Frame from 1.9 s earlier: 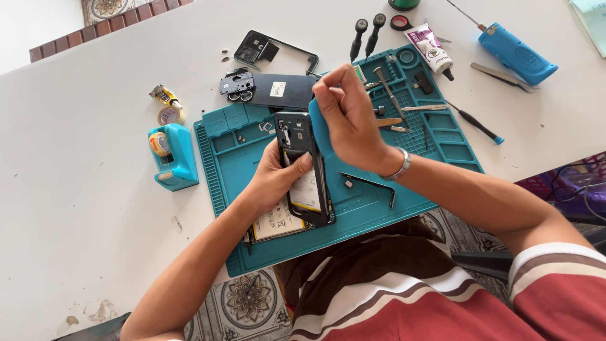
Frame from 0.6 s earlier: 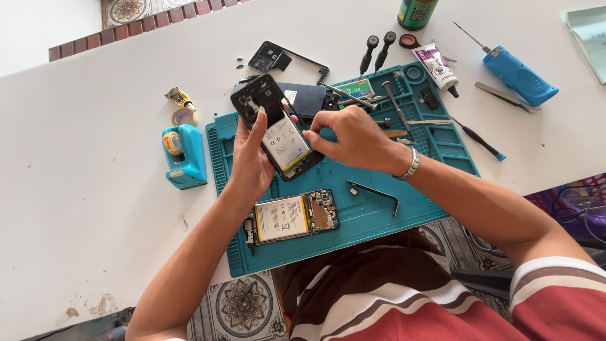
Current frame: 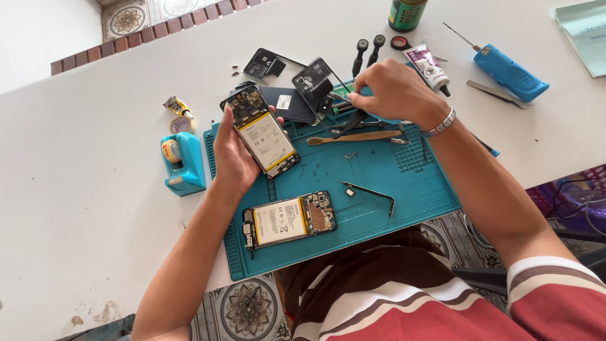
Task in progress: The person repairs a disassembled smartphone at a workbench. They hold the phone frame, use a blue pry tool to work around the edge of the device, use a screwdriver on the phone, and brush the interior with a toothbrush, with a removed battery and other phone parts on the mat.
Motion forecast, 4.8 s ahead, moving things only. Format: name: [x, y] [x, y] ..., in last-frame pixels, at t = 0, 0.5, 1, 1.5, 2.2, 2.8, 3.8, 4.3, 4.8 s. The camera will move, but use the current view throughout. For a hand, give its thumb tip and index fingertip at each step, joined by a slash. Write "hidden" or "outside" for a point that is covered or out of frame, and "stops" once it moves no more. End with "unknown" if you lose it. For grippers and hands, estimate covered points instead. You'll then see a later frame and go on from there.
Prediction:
opened phone with yellow-edged battery: [259, 132] [251, 136] [256, 132] [226, 134] [241, 141] [237, 140] [228, 139] [235, 141] [244, 142]
flat light blue pry tool: hidden hidden [343, 117] [314, 152] [302, 163] [301, 169] [296, 162] [292, 176] [292, 183]
left hand: [224, 109]/[260, 102] [228, 110]/[243, 93] [281, 158]/[286, 125] [235, 156]/[245, 122] [246, 161]/[261, 131] [246, 168]/[262, 129] [237, 161]/[248, 127] [245, 157]/[255, 130] [253, 158]/[265, 133]
right hand: [350, 100]/[359, 95] [318, 154]/[336, 145] [318, 133]/[334, 123] [316, 164]/[306, 152] [312, 171]/[299, 162] [317, 167]/[310, 162] [308, 168]/[295, 154] [299, 181]/[287, 174] [304, 184]/[291, 180]

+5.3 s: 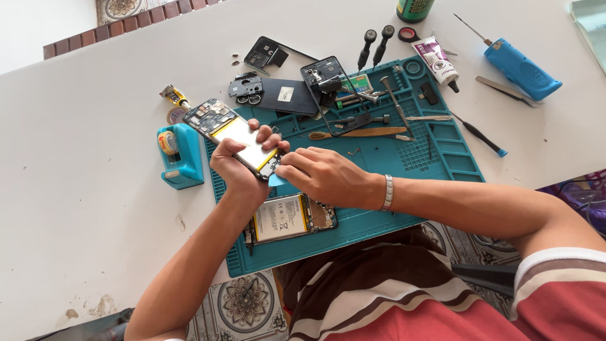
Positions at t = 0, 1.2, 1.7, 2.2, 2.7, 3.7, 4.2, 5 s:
black phone midframe: [334, 93] [334, 93] [334, 93] [334, 93] [324, 79] [282, 99] stops
flat light blue pry tool: [278, 180] [289, 177] [287, 178] [296, 137] [321, 117] [344, 94] [342, 140] [356, 113]
left hand: [240, 147]/[250, 128] [235, 132]/[252, 124] [240, 133]/[248, 130] [239, 124]/[245, 125] [243, 122]/[247, 121] stops
right hand: [295, 185]/[285, 173] [289, 186]/[285, 172] [284, 184]/[284, 177] [297, 145]/[308, 140] [322, 104]/[333, 104] [318, 109]/[337, 85] [335, 160]/[342, 143] [354, 128]/[360, 117]

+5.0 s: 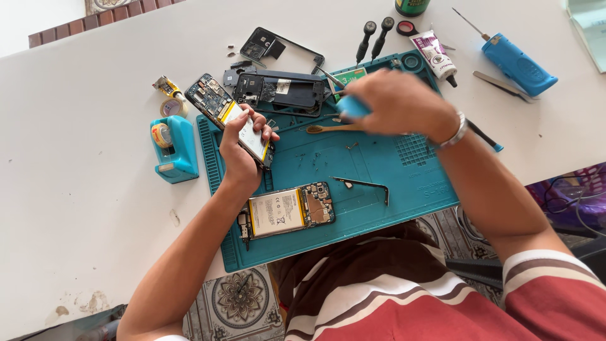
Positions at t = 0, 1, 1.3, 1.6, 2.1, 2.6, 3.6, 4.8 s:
flat light blue pry tool: [353, 107] [375, 106] [363, 111] [355, 118] [347, 114] [345, 130] [340, 113] [344, 109]
dark blue metal-tipped spudger: hidden [343, 122] [343, 122] [338, 121] [331, 124] [325, 128] [323, 117] [329, 105]
wooden toothbrush: [341, 128] [341, 128] [341, 128] [341, 128] [354, 140] [319, 126] stops
right hand: [351, 122]/[357, 111] [380, 119]/[376, 101] [360, 126]/[358, 109] [361, 129]/[363, 121] [349, 125]/[353, 119] [359, 135]/[333, 134] [317, 119]/[315, 109] [327, 115]/[322, 109]

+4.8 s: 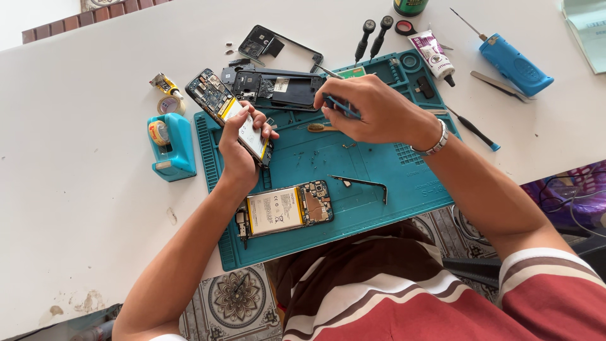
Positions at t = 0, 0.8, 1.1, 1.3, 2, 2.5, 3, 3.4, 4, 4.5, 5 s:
opened phone with yellow-edged battery: [230, 116] [230, 116] [239, 117] [244, 119] stops
dark blue metal-tipped spudger: [328, 103] [331, 121] [321, 110] [324, 106] [322, 108] [324, 107] [327, 107] [319, 128] [323, 118] [325, 117] [321, 126]
left hand: [242, 112]/[249, 108] [242, 112]/[250, 109] [250, 115]/[262, 116] [258, 119]/[268, 118] stops
right hand: [325, 114]/[321, 108] [326, 112]/[321, 104] [316, 121]/[311, 113] [321, 116]/[317, 110] [319, 120]/[314, 113] [321, 118]/[315, 112] [323, 115]/[319, 110] [318, 124]/[314, 117] [319, 120]/[314, 113] [322, 118]/[316, 111] [320, 123]/[313, 118]

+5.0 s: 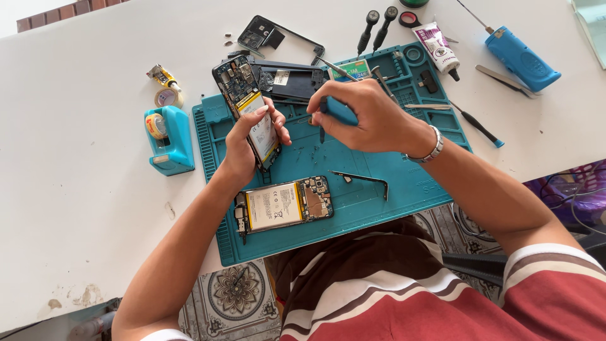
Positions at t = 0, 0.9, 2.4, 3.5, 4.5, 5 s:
opened phone with yellow-edged battery: [246, 111] [245, 111] [243, 112] [244, 111] [241, 111] [217, 110]
flat light blue pry tool: [342, 111] [350, 116] [331, 168] [330, 166] [327, 165] [327, 155]
dark blue metal-tipped spudger: [322, 120] [311, 130] [293, 166] [293, 164] [291, 163] [286, 155]
small circuit board: hidden hidden [270, 153] [270, 154] [268, 152] [257, 143]
left hand: [259, 109]/[272, 111] [254, 108]/[272, 109] [241, 99]/[267, 106] [240, 98]/[267, 106] [233, 95]/[263, 104] [201, 94]/[235, 100]
right hand: [320, 117]/[314, 112] [320, 124]/[317, 117] [303, 179]/[301, 169] [303, 177]/[304, 168] [301, 178]/[303, 169] [297, 163]/[297, 159]

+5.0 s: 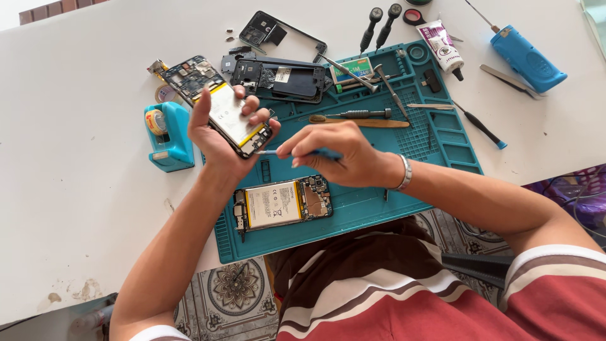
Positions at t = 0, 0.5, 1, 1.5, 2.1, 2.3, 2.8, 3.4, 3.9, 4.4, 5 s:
opened phone with yellow-edged battery: [218, 106] [210, 103] [226, 92] [236, 97] [243, 99] [240, 101] [236, 101] [238, 102] [256, 114] [265, 119] [263, 117]
flat light blue pry tool: [328, 153] [331, 154] [343, 117] [350, 86] [349, 92] [358, 90] [359, 112] [359, 101] [380, 70] [372, 79] [360, 90]
dark blue metal-tipped spudger: [286, 152] [284, 146] [318, 109] [323, 90] [325, 93] [333, 87] [348, 142] [336, 129] [344, 94] [343, 95] [331, 101]
small silver phone component: hidden hidden [347, 178] [347, 178] [347, 178] [347, 178] [347, 178] [326, 168] [314, 146] [317, 138] [307, 141]
small circuit board: [258, 141] [294, 129] stops
left hand: [202, 90]/[236, 97] [195, 86]/[227, 93] [228, 102]/[257, 66] [237, 104]/[268, 74] [235, 101]/[273, 79] [253, 123]/[275, 84] [241, 124]/[264, 91] [242, 123]/[265, 91] [257, 126]/[280, 85] [284, 154]/[287, 77] [299, 153]/[280, 77]
right hand: [297, 161]/[297, 157] [300, 160]/[301, 155] [309, 115]/[313, 110] [322, 80]/[324, 85] [323, 86]/[324, 87] [327, 80]/[331, 82] [335, 124]/[342, 138] [336, 98]/[337, 118] [375, 43]/[361, 64] [362, 55]/[350, 75] [347, 68]/[336, 87]

